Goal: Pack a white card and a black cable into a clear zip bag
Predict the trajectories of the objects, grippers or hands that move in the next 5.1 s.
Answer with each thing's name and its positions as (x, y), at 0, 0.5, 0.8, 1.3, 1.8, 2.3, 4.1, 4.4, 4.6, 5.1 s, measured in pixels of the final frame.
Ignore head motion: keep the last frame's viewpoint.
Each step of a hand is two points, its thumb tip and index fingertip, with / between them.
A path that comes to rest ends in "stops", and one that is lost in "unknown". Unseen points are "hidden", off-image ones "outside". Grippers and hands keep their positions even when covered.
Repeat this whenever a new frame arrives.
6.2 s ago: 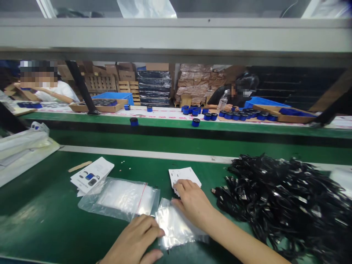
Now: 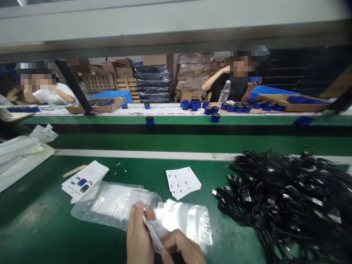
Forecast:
white printed card: (156, 235) (156, 236) (165, 237) (182, 238) (179, 226) (175, 213) (175, 211) (174, 207) (173, 204) (172, 197)
clear zip bag: (153, 229) (157, 229) (159, 229) (162, 229) (169, 230) (175, 221) (176, 212) (176, 210) (175, 208) (174, 205)
coiled black USB cable: hidden hidden hidden hidden hidden hidden hidden (233, 190) (231, 186) (215, 218)
left hand: (143, 199)/(143, 216) (144, 200)/(143, 221) (144, 200)/(144, 217) (156, 209)/(153, 221) (166, 217)/(170, 227) (175, 227)/(179, 237) unknown

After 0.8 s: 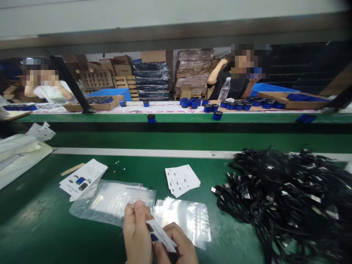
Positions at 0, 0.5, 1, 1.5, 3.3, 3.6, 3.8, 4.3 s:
white printed card: (164, 234) (180, 235) (178, 224) (174, 211) (174, 209) (173, 205) (173, 202) (171, 195)
clear zip bag: (157, 227) (161, 227) (168, 227) (174, 219) (175, 210) (175, 207) (174, 206) (173, 203)
coiled black USB cable: hidden hidden hidden hidden hidden (232, 188) (230, 184) (214, 216)
left hand: (143, 198)/(143, 215) (155, 207)/(152, 218) (165, 215)/(169, 224) (174, 225)/(178, 234) unknown

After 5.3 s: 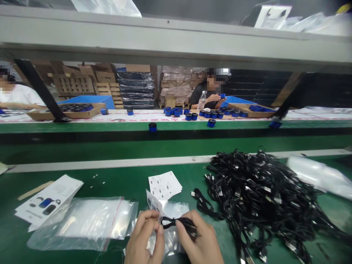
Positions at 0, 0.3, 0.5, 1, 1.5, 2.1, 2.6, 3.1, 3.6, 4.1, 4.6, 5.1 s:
white printed card: (155, 204) (154, 208) (157, 202) (160, 207) (161, 208) (162, 209) (161, 217) (164, 232) (171, 218) (181, 217) (162, 231) (160, 249)
clear zip bag: (157, 214) (157, 215) (158, 210) (161, 216) (162, 218) (163, 220) (163, 225) (165, 238) (169, 222) (183, 221) (163, 239) (162, 249)
coiled black USB cable: (179, 224) (179, 228) (173, 233) (179, 229) (177, 231) (171, 229) (167, 228) (165, 230) (170, 218) (181, 217) (163, 237) (160, 252)
left hand: (157, 225)/(162, 233) (159, 227)/(165, 234) (157, 225)/(162, 234) (163, 229)/(168, 237) (163, 233)/(168, 241) (163, 235)/(168, 243) (167, 244)/(171, 255) (175, 254)/(170, 236) outside/(138, 261) (154, 225)/(153, 192) (164, 236)/(160, 244) (169, 249)/(169, 241)
right hand: (178, 221)/(180, 231) (177, 222)/(176, 225) (175, 225)/(173, 233) (174, 225)/(174, 230) (177, 240)/(169, 227) (173, 242)/(173, 231) (177, 234)/(175, 240) (173, 233)/(173, 239) (185, 218)/(187, 225) (197, 217)/(202, 227) (180, 231)/(177, 222) (172, 248)/(172, 251)

